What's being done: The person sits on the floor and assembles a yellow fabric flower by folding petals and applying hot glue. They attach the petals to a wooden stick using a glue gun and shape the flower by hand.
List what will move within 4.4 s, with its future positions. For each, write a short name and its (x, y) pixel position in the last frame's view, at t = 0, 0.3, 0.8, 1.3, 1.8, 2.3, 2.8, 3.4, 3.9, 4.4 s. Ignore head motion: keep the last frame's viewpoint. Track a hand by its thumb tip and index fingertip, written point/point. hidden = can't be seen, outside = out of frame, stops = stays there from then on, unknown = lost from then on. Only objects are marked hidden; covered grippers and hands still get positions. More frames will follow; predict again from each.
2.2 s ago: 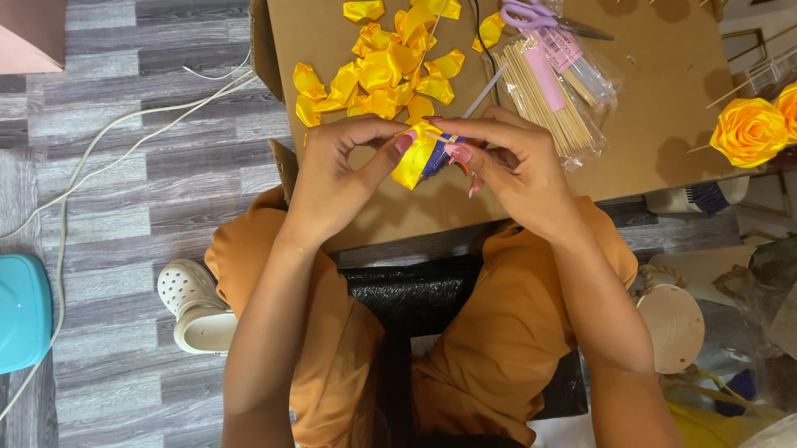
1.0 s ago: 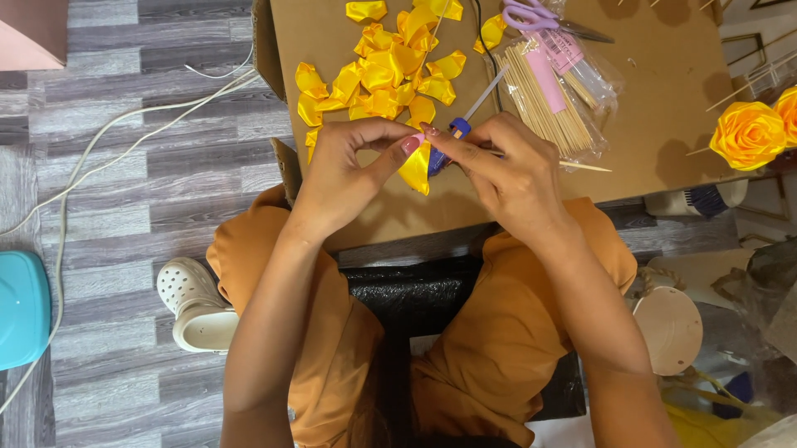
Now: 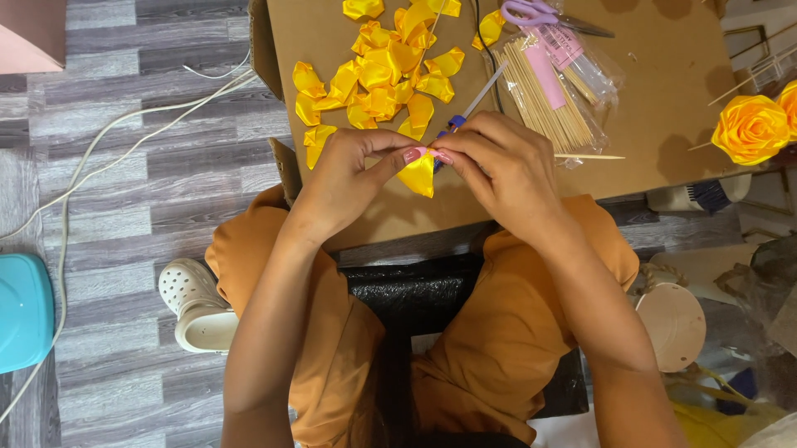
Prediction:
wooden stick: (518, 154) (518, 153) (522, 156) (524, 156) (526, 153) (525, 150) (521, 145) (516, 138) (518, 129) (522, 130)
left hand: (414, 153)/(430, 150) (412, 154)/(430, 147) (413, 157)/(431, 146) (417, 165)/(432, 146) (415, 159)/(429, 153) (415, 161)/(428, 158) (414, 163)/(427, 158) (406, 166)/(422, 156) (408, 165)/(424, 161) (409, 164)/(423, 165)
right hand: (441, 148)/(436, 146) (441, 148)/(436, 145) (442, 150)/(437, 146) (442, 153)/(434, 152) (439, 157)/(429, 155) (441, 159)/(431, 161) (440, 158)/(430, 164) (445, 153)/(440, 156) stops

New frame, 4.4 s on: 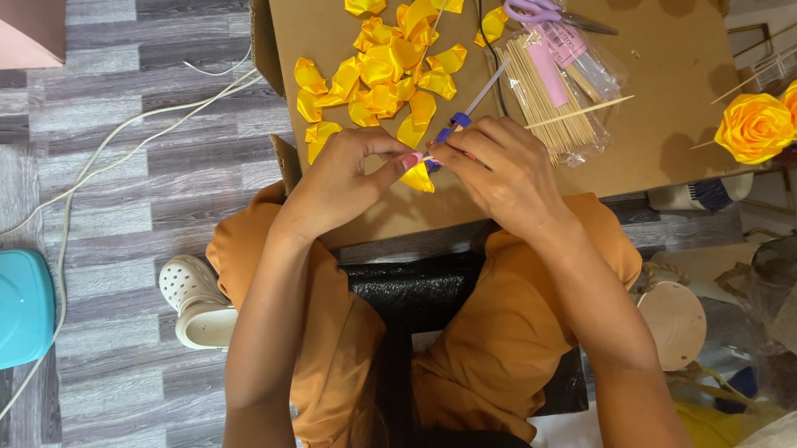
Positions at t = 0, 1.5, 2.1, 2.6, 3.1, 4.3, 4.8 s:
yellow satin petal: (417, 177) (416, 186) (413, 175) (411, 149) (410, 144) (407, 158) (421, 163)
wooden stick: (526, 127) (525, 150) (507, 148) (500, 145) (502, 144) (446, 151) (448, 162)
left hand: (411, 161)/(426, 162) (411, 172)/(427, 173) (402, 162)/(415, 166) (407, 166)/(413, 131) (403, 143)/(412, 131) (429, 155)/(426, 143) (438, 166)/(430, 147)
right hand: (444, 149)/(442, 156) (446, 157)/(446, 170) (443, 157)/(440, 160) (451, 140)/(446, 139) (450, 140)/(449, 137) (448, 148)/(452, 141) (447, 164)/(454, 157)

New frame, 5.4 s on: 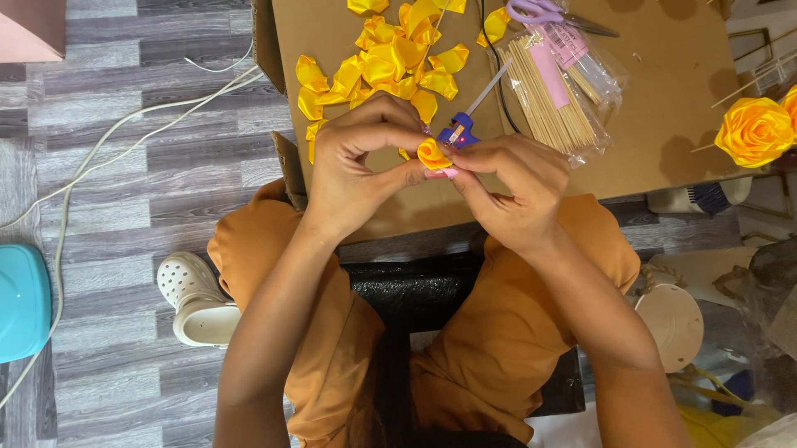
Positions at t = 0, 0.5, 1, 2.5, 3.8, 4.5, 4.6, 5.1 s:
yellow satin petal: (433, 154) (434, 143) (425, 142) (430, 140) (407, 119) (419, 106) (418, 111) (412, 108)
wooden stick: (447, 161) (444, 161) hidden hidden (425, 153) (432, 174) stops
left hand: (440, 168)/(438, 146) (443, 162)/(437, 141) (447, 158)/(432, 150) (447, 156)/(443, 135) (433, 127)/(427, 141) (425, 131)/(429, 126) (428, 132)/(423, 138) (423, 124)/(432, 114)
right hand: (446, 163)/(457, 162) (442, 158)/(451, 165) (444, 153)/(458, 166) (440, 150)/(451, 153) (418, 164)/(427, 164) (419, 174)/(423, 174) (417, 179)/(416, 179) (413, 175)/(418, 179)

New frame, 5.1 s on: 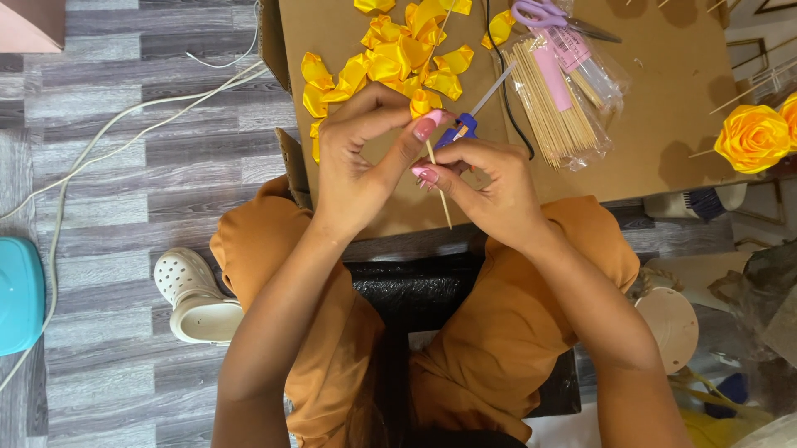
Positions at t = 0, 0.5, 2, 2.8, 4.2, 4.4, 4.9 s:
yellow satin petal: (423, 105) (416, 127) (326, 33) (407, 46) (369, 43) (377, 41) (376, 51)
wooden stick: (436, 168) (435, 177) (311, 75) (380, 94) (350, 93) (354, 91) (357, 93)
yellow satin petal: hidden hidden (375, 81) (430, 66) (409, 78) (410, 79) (416, 86)
blue hot glue gun: (461, 131) (461, 131) (461, 131) (461, 131) (469, 139) (518, 113) (524, 63)
left hand: (434, 120)/(443, 110) (432, 148)/(436, 135) (348, 71)/(351, 74) (418, 97)/(419, 79) (386, 85)/(396, 92) (388, 82)/(397, 97) (395, 84)/(405, 99)
right hand: (420, 171)/(425, 176) (425, 193)/(419, 181) (398, 87)/(395, 79) (425, 103)/(421, 92) (478, 160)/(492, 136) (525, 139)/(539, 98) (507, 82)/(553, 70)

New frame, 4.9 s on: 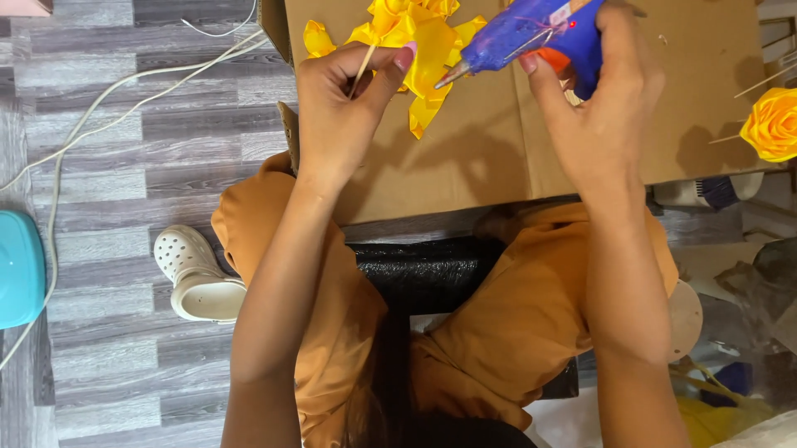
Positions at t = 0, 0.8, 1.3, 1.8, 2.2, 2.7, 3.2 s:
yellow satin petal: (387, 16) (381, 13) (377, 14) (371, 13) (368, 13) stops
blue hot glue gun: (548, 34) (511, 27) (515, 29) (516, 33) (521, 33) (533, 29) (543, 28)
right hand: (530, 54)/(582, 42) (510, 43)/(552, 26) (510, 44)/(554, 25) (515, 51)/(558, 34) (520, 48)/(565, 27) (534, 40)/outside (548, 30)/(589, 5)

